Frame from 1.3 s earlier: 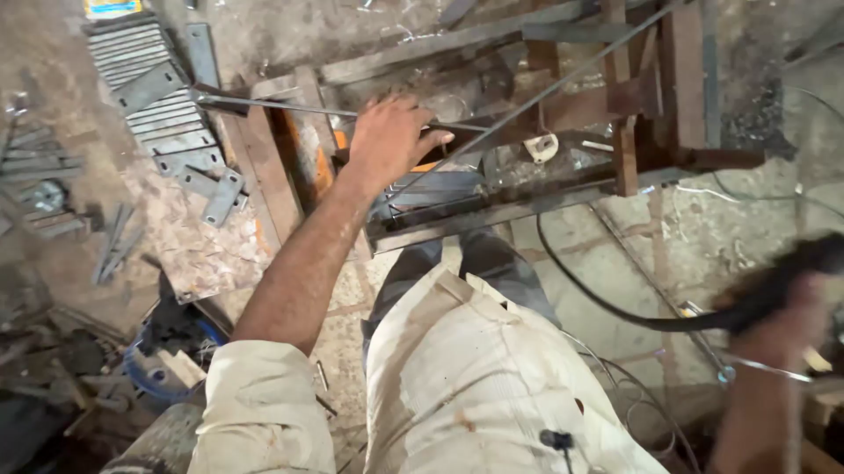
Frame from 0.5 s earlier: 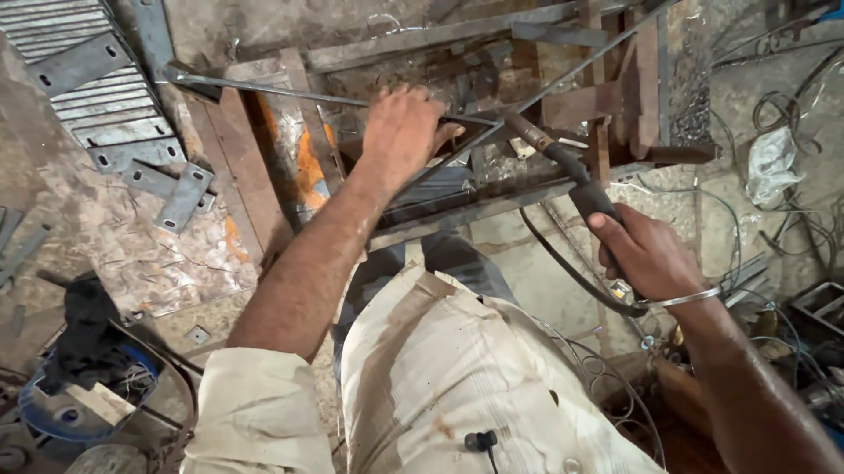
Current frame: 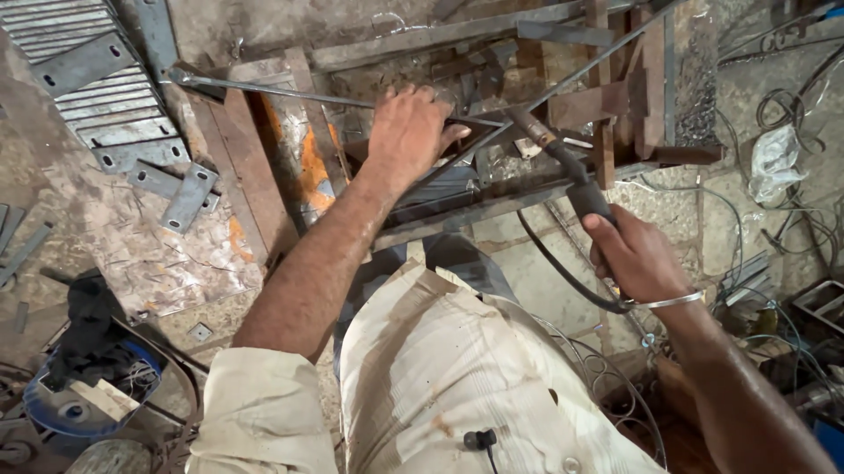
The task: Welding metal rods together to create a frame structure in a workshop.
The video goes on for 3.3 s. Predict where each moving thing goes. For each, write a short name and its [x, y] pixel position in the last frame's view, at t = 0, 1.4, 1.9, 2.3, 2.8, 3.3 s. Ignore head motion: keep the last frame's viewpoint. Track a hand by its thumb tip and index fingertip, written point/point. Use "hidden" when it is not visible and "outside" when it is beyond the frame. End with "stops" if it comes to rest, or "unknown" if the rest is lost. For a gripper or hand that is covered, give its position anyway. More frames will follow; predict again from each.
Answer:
black welding torch: [580, 184] [579, 190] [592, 183] [597, 196] [610, 229] [615, 210]
left hand: [468, 137]/[440, 116] [463, 133]/[443, 115] [466, 130]/[440, 112] [466, 131]/[446, 112] [448, 129]/[438, 115] [425, 127]/[416, 102]
right hand: [589, 217]/[595, 240] [592, 221]/[598, 242] [601, 213]/[604, 240] [605, 233]/[604, 254] [615, 268]/[611, 283] [619, 248]/[614, 263]

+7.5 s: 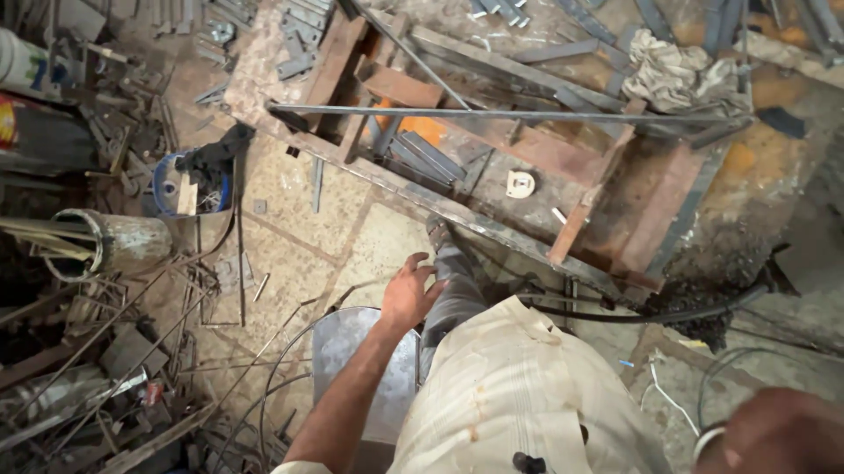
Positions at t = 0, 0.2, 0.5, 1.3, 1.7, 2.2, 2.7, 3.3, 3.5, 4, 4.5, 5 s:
left hand: [446, 285]/[435, 272] [446, 281]/[435, 269] [436, 272]/[426, 260] [425, 167]/[416, 145] [434, 108]/[456, 41] [434, 110]/[454, 46] [428, 205]/[421, 169] [397, 176]/[395, 160] [396, 165]/[396, 148] [359, 86]/[358, 73] [343, 75]/[342, 65] [344, 76]/[343, 64]

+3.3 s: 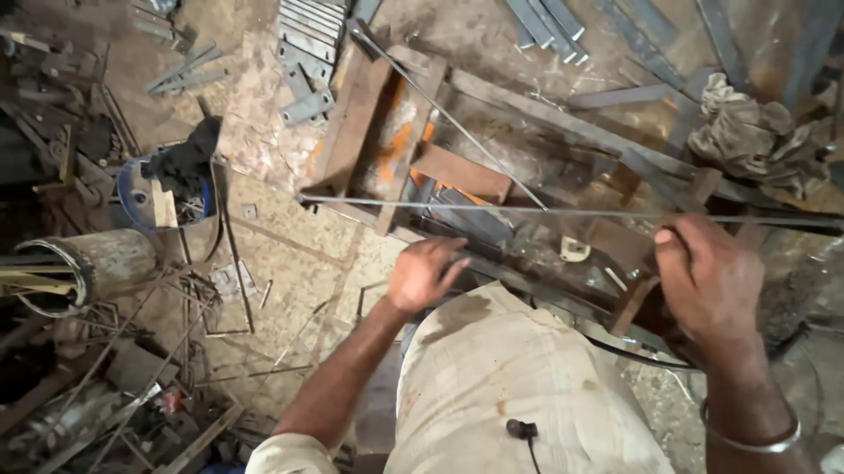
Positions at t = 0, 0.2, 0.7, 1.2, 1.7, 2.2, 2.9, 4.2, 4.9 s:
flat grey steel bar: hidden hidden hidden hidden hidden hidden hidden outside [587, 87]
left hand: [467, 263]/[462, 241] [474, 259]/[470, 238] [428, 173]/[424, 156] [401, 154]/[397, 139] [401, 154]/[398, 138] [415, 177]/[410, 142] [418, 177]/[414, 146] [412, 180]/[402, 155] [409, 174]/[390, 148]
right hand: [663, 233]/[668, 237] [628, 246]/[652, 244] [606, 258]/[625, 255] [598, 259]/[617, 255] [599, 259]/[619, 251] [600, 221]/[621, 213] [636, 170]/[651, 165] [495, 44]/[507, 29] [676, 238]/[661, 250]

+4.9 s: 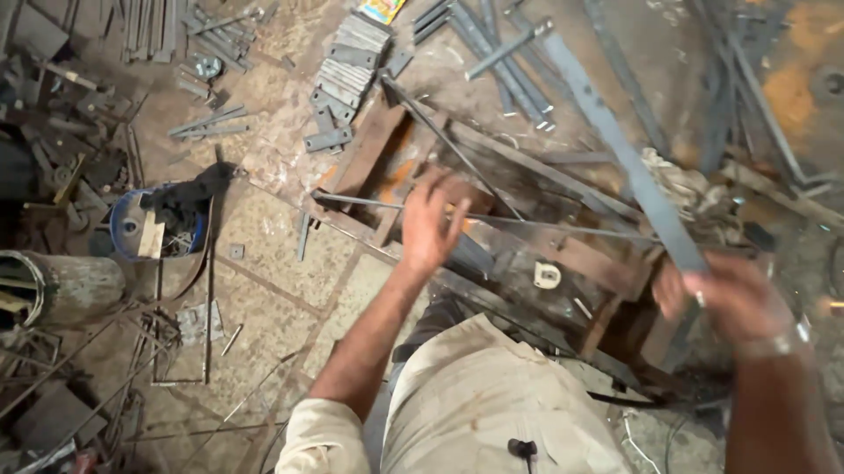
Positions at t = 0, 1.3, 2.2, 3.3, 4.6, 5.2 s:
flat grey steel bar: [622, 153] [583, 266] [576, 276] [580, 288] [607, 272] [611, 267]
left hand: [466, 203]/[456, 179] [565, 235]/[584, 253] [549, 240]/[557, 248] [516, 204]/[512, 213] [536, 181]/[545, 188] [551, 182]/[559, 190]
right hand: [693, 280]/[680, 291] [632, 375]/[647, 365] [639, 359]/[651, 356] [640, 370]/[649, 372] [684, 372]/[707, 364] [680, 367]/[702, 361]

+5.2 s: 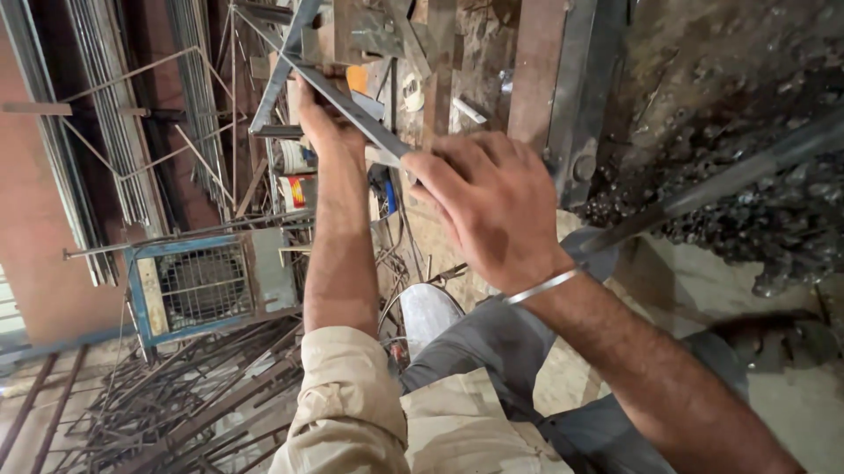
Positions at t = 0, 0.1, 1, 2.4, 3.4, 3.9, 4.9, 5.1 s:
flat grey steel bar: [353, 113] [353, 108] [362, 110] [374, 123] [411, 81] [355, 80] [364, 73] [362, 74]
left hand: [297, 79]/[316, 72] [302, 76]/[320, 70] [322, 86]/[337, 72] [302, 110]/[319, 111] [302, 78]/[334, 82] [319, 73]/[355, 78] [327, 67]/[365, 66] [324, 67]/[364, 68]
right hand: [415, 191]/[412, 160] [418, 190]/[415, 159] [409, 189]/[406, 152] [521, 179]/[518, 145] [620, 80]/[629, 57] [390, 112]/[403, 60] [277, 73]/[290, 54] [285, 69]/[298, 56]

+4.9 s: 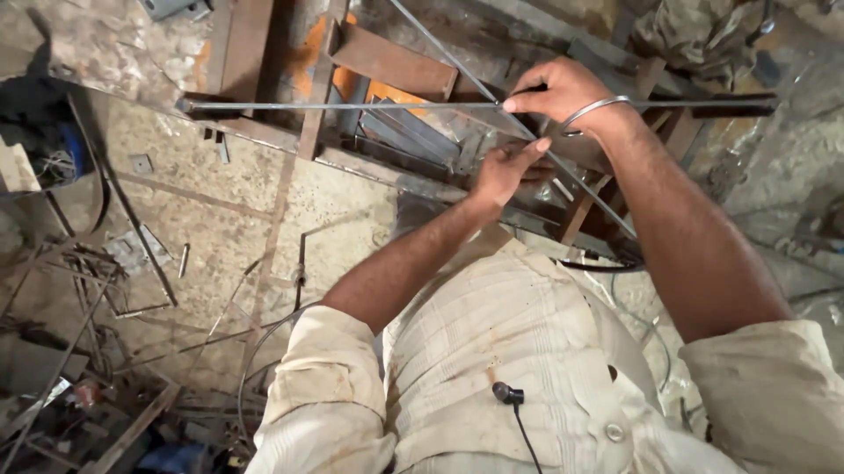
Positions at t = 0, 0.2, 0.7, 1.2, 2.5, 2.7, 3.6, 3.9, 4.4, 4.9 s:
flat grey steel bar: [570, 175] [569, 175] [576, 179] [583, 186] [585, 179] [584, 179] [582, 177] [584, 180] [583, 177] [594, 175]
left hand: [542, 143]/[545, 153] [542, 143]/[544, 154] [540, 139]/[541, 152] [539, 143]/[542, 153] [544, 139]/[550, 149] [544, 139]/[550, 150] [544, 138]/[549, 149] [543, 137]/[546, 149] [543, 131]/[545, 145] [532, 111]/[532, 121]
right hand: [509, 111]/[514, 100] [508, 109]/[510, 102] [507, 106]/[510, 98] [498, 115]/[516, 82] [504, 111]/[511, 93] [503, 106]/[511, 90] [506, 106]/[513, 86] [592, 79]/[594, 72] [657, 248]/[668, 238] [667, 253]/[674, 255]

